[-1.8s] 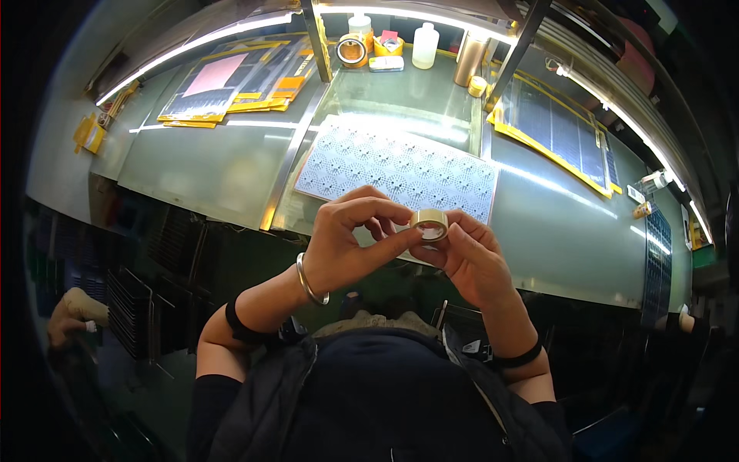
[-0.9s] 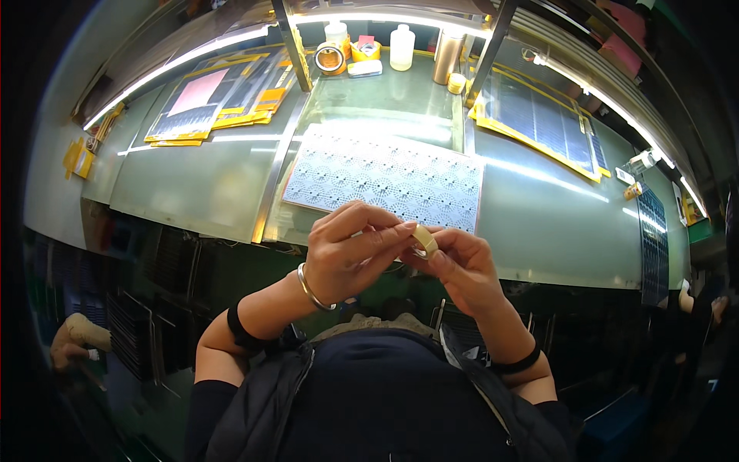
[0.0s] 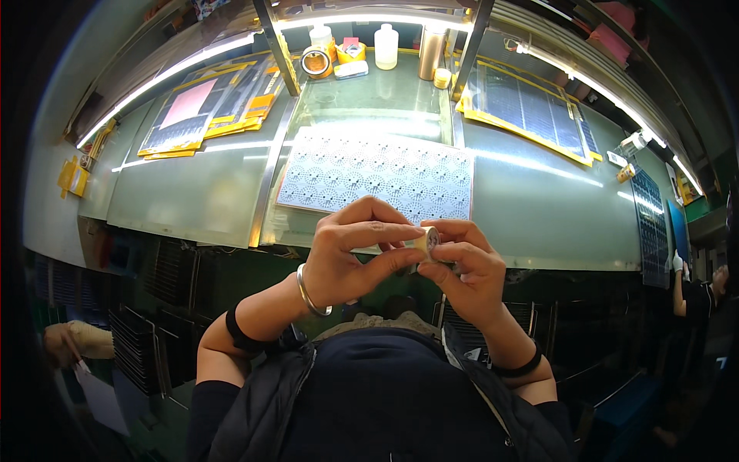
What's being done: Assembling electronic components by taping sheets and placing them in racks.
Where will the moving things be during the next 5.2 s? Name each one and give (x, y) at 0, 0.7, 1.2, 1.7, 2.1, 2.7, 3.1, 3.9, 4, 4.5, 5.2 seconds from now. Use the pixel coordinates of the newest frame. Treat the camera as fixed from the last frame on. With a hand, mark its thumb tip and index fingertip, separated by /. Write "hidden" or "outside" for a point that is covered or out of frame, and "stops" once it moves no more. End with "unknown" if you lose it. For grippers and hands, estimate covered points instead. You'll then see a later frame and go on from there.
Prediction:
small cream tape roll: (426, 241) (428, 253) (425, 253) (423, 246) (424, 242) (425, 242) (425, 245) (427, 232) (422, 231) (434, 235) (452, 243)
left hand: (414, 255)/(422, 230) (412, 265)/(418, 249) (407, 264)/(416, 251) (406, 256)/(413, 245) (407, 249)/(412, 235) (408, 247)/(412, 236) (405, 250)/(412, 240) (400, 245)/(405, 223) (410, 237)/(419, 192) (417, 240)/(422, 228) (441, 238)/(440, 233)

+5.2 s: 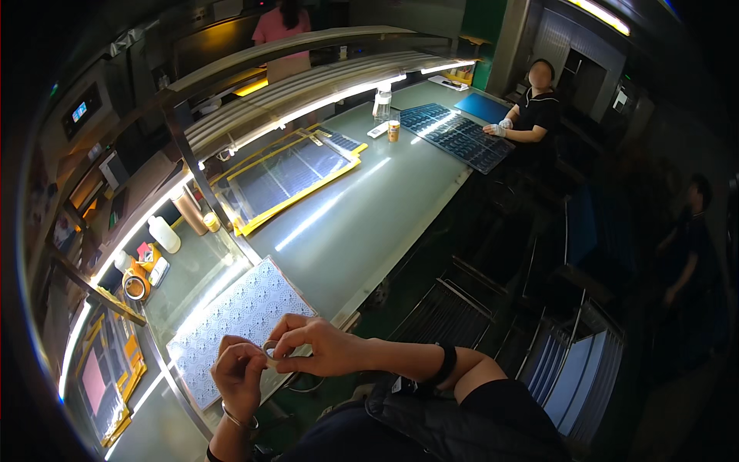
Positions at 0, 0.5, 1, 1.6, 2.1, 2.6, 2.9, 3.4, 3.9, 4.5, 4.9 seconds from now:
small cream tape roll: (270, 352) (274, 343) (304, 341) (342, 313) (341, 303) (341, 305) (341, 306) (341, 307) (340, 310) (350, 286) (344, 279)
left hand: (263, 355)/(259, 354) (266, 350)/(255, 338) (295, 347)/(294, 343) (316, 330)/(315, 332) (318, 319)/(315, 321) (319, 320)/(315, 320) (309, 322)/(301, 314) (320, 314)/(316, 319) (319, 314)/(316, 319) (301, 323)/(296, 318) (331, 336)/(317, 317)
right hand: (284, 370)/(280, 361) (285, 362)/(291, 356) (311, 355)/(312, 349) (334, 319)/(345, 317) (333, 307)/(342, 306) (333, 308)/(341, 306) (334, 309)/(341, 307) (334, 310)/(342, 308) (333, 312)/(341, 309) (349, 294)/(353, 295) (347, 279)/(342, 285)

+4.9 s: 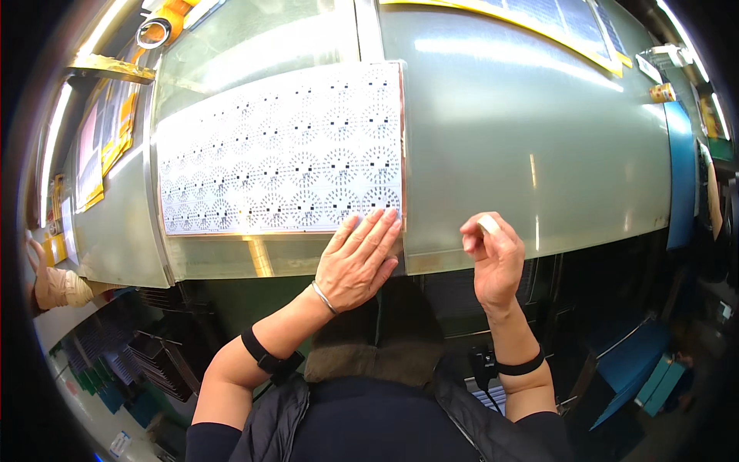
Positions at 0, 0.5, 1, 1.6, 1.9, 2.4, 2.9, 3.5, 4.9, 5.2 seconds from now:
small cream tape roll: (488, 225) (378, 165) (279, 121) hidden hidden hidden hidden hidden hidden hidden
clear film with black circular patterns: (277, 155) (277, 155) (277, 155) (277, 155) (273, 177) (307, 187) (285, 210) hidden (131, 186) (211, 228)
pale blue copper-edged board: (277, 155) (277, 155) (277, 155) (277, 155) (273, 177) (307, 187) (285, 210) hidden (131, 186) (211, 228)
left hand: (391, 261)/(394, 220) (397, 267)/(402, 225) (214, 221)/(187, 192) (208, 289)/(199, 268) (200, 282)/(194, 265) (215, 276)/(188, 248) (196, 295)/(203, 283) unknown
right hand: (492, 230)/(476, 234) (452, 206)/(447, 230) (280, 142)/(289, 130) (223, 6)/outside (237, 56)/(229, 31) (412, 210)/(439, 170) (446, 211)/(466, 185) (522, 196)/(534, 179) (432, 304)/(436, 289) (287, 292)/(283, 276)

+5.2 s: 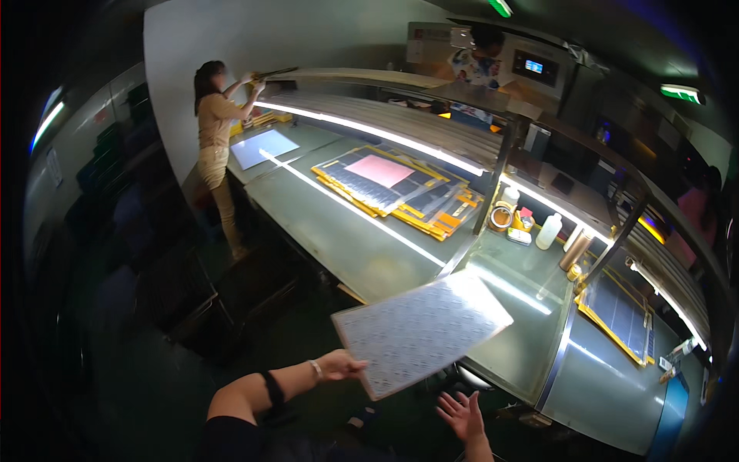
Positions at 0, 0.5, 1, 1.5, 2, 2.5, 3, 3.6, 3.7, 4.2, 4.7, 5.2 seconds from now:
clear film with black circular patterns: (423, 331) (483, 351) (488, 366) (490, 358) (485, 364) (481, 330) (480, 337) (500, 276) (515, 267) (504, 326) (478, 304) (468, 294)
pale blue copper-edged board: (423, 331) (486, 352) (493, 369) (497, 364) (489, 368) (477, 388) (473, 395) (504, 431) (507, 453) outside outside outside
left hand: (366, 364)/(372, 359) (411, 403)/(430, 384) (406, 410)/(418, 413) (424, 385)/(421, 386) (450, 398)/(449, 394) (482, 300)/(482, 303) (491, 308)/(492, 311) (472, 198)/(474, 200) (458, 187)/(460, 186) (468, 305)/(468, 306) (458, 298)/(457, 297) (455, 289)/(453, 292)
right hand: (478, 394)/(457, 391) (459, 383)/(454, 377) (460, 397)/(456, 391) (465, 396)/(465, 385) (457, 395)/(459, 389) (474, 423)/(478, 418) (485, 426)/(487, 420) outside outside outside outside outside

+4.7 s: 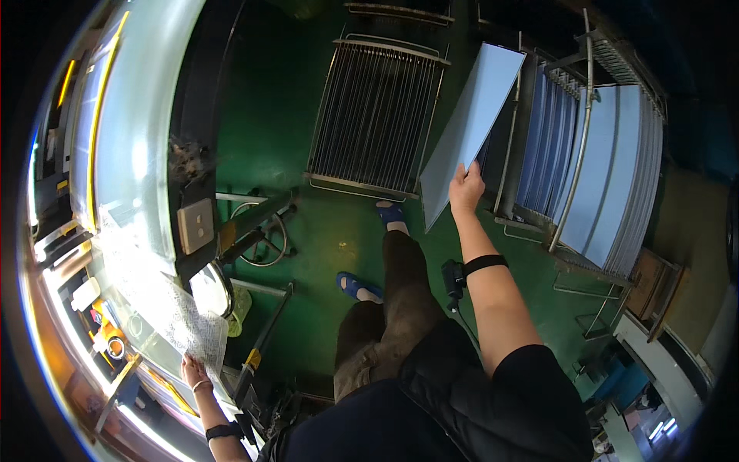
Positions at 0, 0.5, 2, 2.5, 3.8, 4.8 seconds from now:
clear film with black circular patterns: (173, 312) (176, 329) (178, 335) (149, 299) (154, 284) (178, 292)
pale blue copper-edged board: (471, 127) (466, 136) (488, 118) (488, 118) hidden hidden
pale blue copper-edged board: hidden hidden hidden hidden (658, 156) (154, 174)
left hand: (184, 352)/(185, 351) (182, 358)/(184, 357) (187, 361)/(191, 361) (169, 295)/(173, 296) (185, 315)/(187, 314) (191, 353)/(191, 354)
right hand: (462, 165)/(466, 162) (457, 170)/(460, 167) (429, 136)/(454, 123) (558, 115)/(568, 102) (645, 177)/(645, 176) (253, 97)/(257, 97)

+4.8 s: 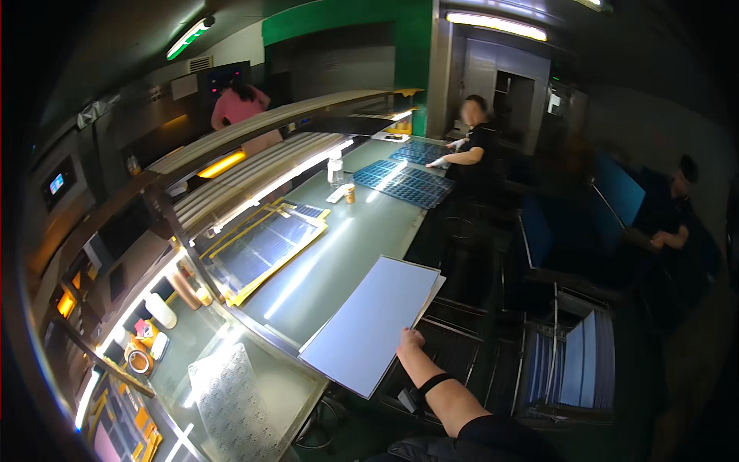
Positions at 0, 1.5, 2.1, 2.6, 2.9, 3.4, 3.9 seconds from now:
clear film with black circular patterns: (231, 404) (219, 434) (193, 452) (170, 457) (262, 447) (275, 449) (195, 430)
pale blue copper-edged board: (372, 323) (349, 272) (312, 303) (220, 412) stops
plain silver-grey sheet: (434, 289) (378, 280) stops
left hand: (198, 445)/(195, 446) outside outside outside outside outside (136, 435)/(138, 428)
right hand: (405, 325)/(404, 326) (384, 340)/(388, 344) (348, 352)/(344, 351) (266, 452)/outside (306, 385)/(295, 404) (322, 405)/(320, 406) (223, 405)/(182, 380)

